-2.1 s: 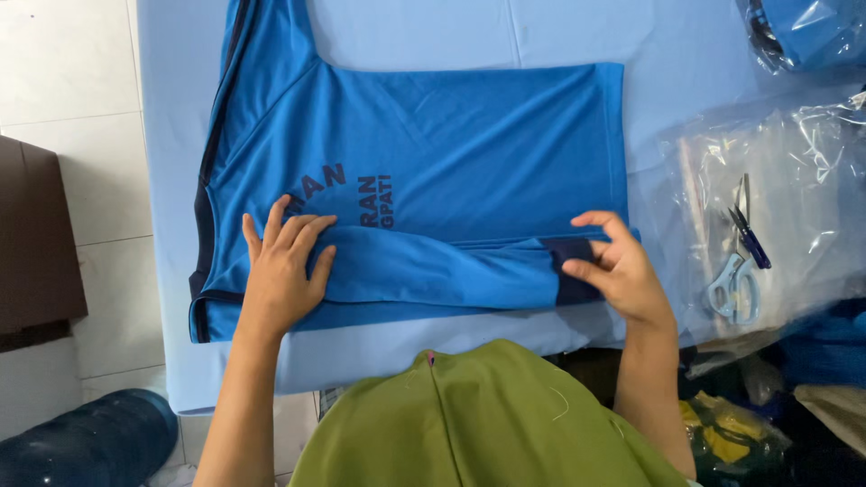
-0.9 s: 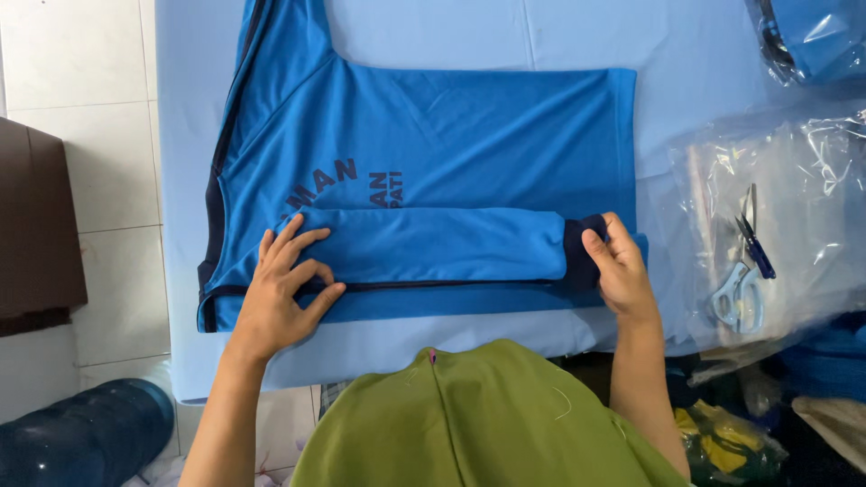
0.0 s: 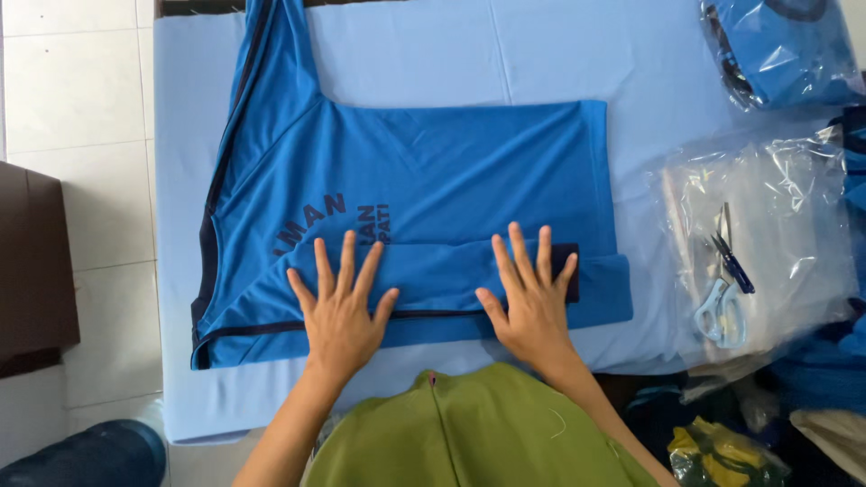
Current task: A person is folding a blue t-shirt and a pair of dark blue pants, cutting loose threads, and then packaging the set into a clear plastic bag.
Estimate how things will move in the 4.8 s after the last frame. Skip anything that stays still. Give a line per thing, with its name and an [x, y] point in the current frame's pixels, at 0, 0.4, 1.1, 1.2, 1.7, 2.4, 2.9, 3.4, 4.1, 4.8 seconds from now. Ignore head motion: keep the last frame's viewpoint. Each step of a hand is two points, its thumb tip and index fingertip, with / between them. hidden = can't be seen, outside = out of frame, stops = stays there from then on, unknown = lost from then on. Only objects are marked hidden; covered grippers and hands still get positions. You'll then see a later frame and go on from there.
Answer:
blue long-sleeved t-shirt with navy trim: [406, 223] [399, 231] [396, 227] [396, 225] [390, 253] [377, 244] [393, 263] [402, 265] [403, 262] [412, 264]
left hand: [393, 298]/[378, 252] [317, 228]/[280, 186] [217, 120]/[213, 121] [201, 107]/[204, 110] [194, 229]/[202, 220] [190, 326]/[205, 305] [199, 274]/[220, 262] [212, 195]/[214, 222] [198, 192]/[201, 211] [191, 192]/[193, 206]
right hand: [489, 294]/[506, 246] [524, 236]/[538, 191] [562, 124]/[569, 114] [582, 125]/[588, 113] [608, 244]/[588, 241] [236, 92]/[260, 69] [348, 369]/[338, 380] [616, 183]/[620, 199] [600, 169]/[611, 201] [605, 180]/[620, 199]

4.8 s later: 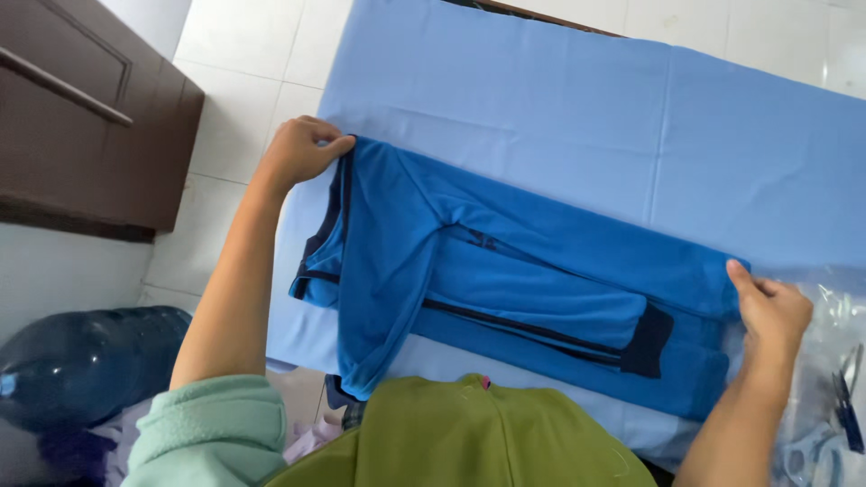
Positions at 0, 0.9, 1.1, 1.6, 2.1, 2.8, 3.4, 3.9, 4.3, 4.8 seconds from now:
left hand: [352, 144]/[346, 156] [411, 216]/[409, 153] [402, 235]/[405, 155] [424, 176]/[431, 147] [409, 157]/[406, 160] [441, 213]/[434, 165] [372, 226]/[380, 214] [354, 197]/[366, 232] [346, 189]/[367, 223] [377, 202]/[368, 212]
right hand: [732, 267]/[740, 291] [733, 281]/[755, 292] [719, 285]/[734, 297] [713, 255]/[722, 250] [717, 251]/[719, 259] [657, 284]/[662, 281] [680, 486]/outside [327, 390]/[340, 398] [557, 308]/[557, 284] [626, 269]/[630, 273]

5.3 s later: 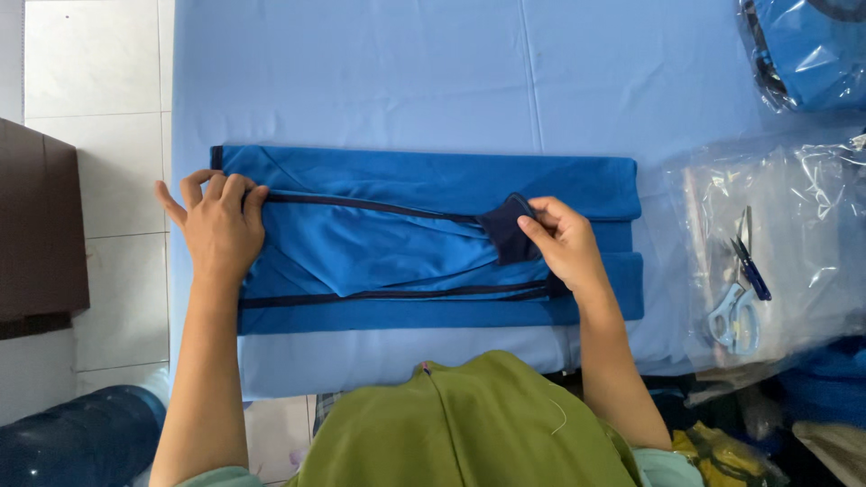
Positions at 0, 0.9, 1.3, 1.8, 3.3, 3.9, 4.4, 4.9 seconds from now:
blue long-sleeved t-shirt with navy trim: [426, 241] [422, 245] [425, 245] [457, 240] [431, 236] [421, 236] stops
left hand: [267, 193]/[253, 202] [352, 238]/[312, 190] [350, 238]/[332, 189] [472, 240]/[472, 267] [501, 249]/[505, 240] [491, 267]/[492, 240] [489, 270]/[491, 239] [464, 256]/[485, 232]
right hand: [522, 227]/[521, 218] [577, 209]/[567, 207] [586, 219]/[574, 251] [507, 272]/[517, 284] [542, 249]/[538, 242] [504, 254]/[500, 255] [506, 255]/[501, 259] [489, 265]/[488, 255]

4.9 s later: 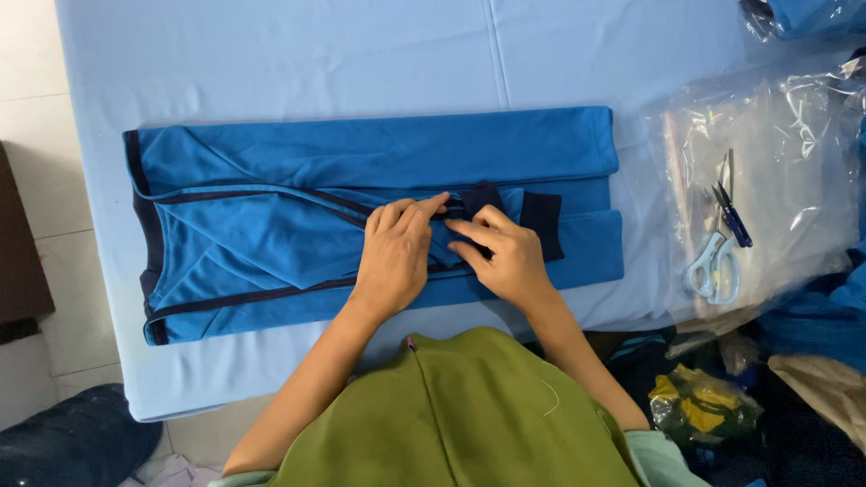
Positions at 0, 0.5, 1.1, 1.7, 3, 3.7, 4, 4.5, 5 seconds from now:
blue long-sleeved t-shirt with navy trim: [376, 219] [373, 220] [380, 223] [380, 222] [374, 226] [381, 220] [351, 216] [335, 227] [347, 223]
left hand: [427, 235]/[447, 206] [430, 237]/[448, 208] [255, 190]/[257, 170] [173, 195]/[171, 202] [322, 212]/[291, 153] [543, 258]/[545, 190] [539, 258]/[529, 198] [516, 214]/[511, 149] [500, 219]/[501, 164]
right hand: [454, 242]/[452, 231] [563, 311]/[573, 324] [507, 226]/[519, 203] [505, 225]/[565, 232] [482, 191]/[496, 140] [576, 182]/[607, 194] [523, 186]/[538, 149] [531, 235]/[516, 188] [512, 170]/[531, 122]

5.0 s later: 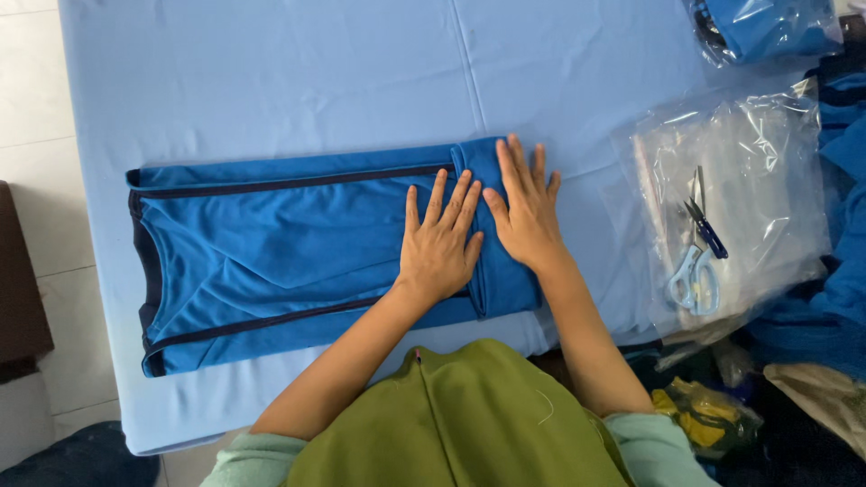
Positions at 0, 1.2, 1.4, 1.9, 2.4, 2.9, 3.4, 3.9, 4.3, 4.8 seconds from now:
blue long-sleeved t-shirt with navy trim: [336, 250] [226, 252] [224, 260] [227, 257] [197, 267] [396, 240] stops
left hand: [480, 241]/[478, 190] [194, 223]/[216, 152] [131, 214]/[150, 198] [142, 182]/[134, 195] [22, 219]/[66, 212] [299, 196]/[284, 201] [280, 196]/[281, 197] [295, 245]/[259, 229] [333, 325]/[317, 312] [293, 197]/[294, 213]
right hand: [489, 195]/[504, 150] [213, 352]/[140, 329] [146, 368]/[93, 349] [149, 415]/[86, 367] [293, 284]/[273, 277] [488, 172]/[483, 169] [458, 161]/[469, 164] [464, 202]/[492, 175] [452, 297]/[475, 253] [377, 268]/[389, 199]

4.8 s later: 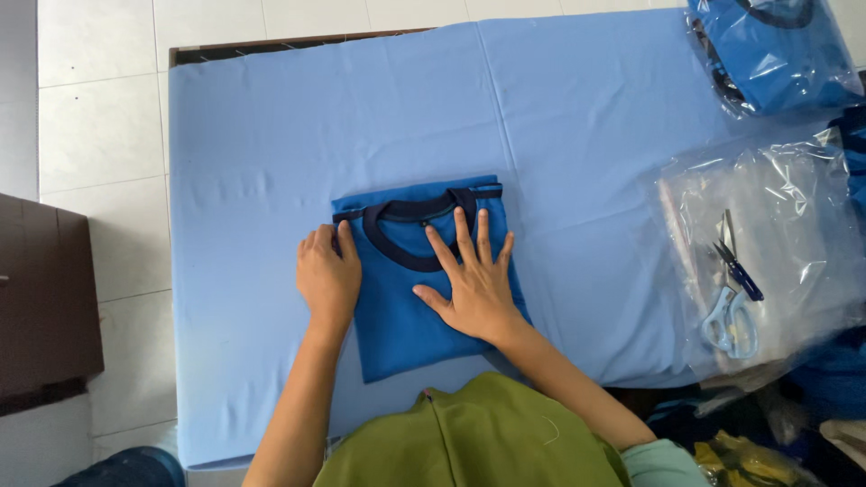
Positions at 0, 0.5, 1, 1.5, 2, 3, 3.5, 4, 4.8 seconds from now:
blue long-sleeved t-shirt with navy trim: [430, 277] [436, 279] [634, 92] [654, 82] [659, 171] stops
dark navy pants with blue stripes: hidden hidden hidden hidden outside outside outside outside [414, 302]
left hand: [343, 231]/[341, 245] [369, 219]/[353, 230] [579, 60]/[563, 37] [529, 128]/[532, 98] [268, 261]/[275, 244] [316, 281]/[329, 273] unknown
right hand: [415, 296]/[428, 234] [483, 226]/[500, 220] [720, 58]/[719, 52] [662, 70]/[692, 47] [727, 371]/[703, 349] outside outside outside [533, 249]/[564, 216]

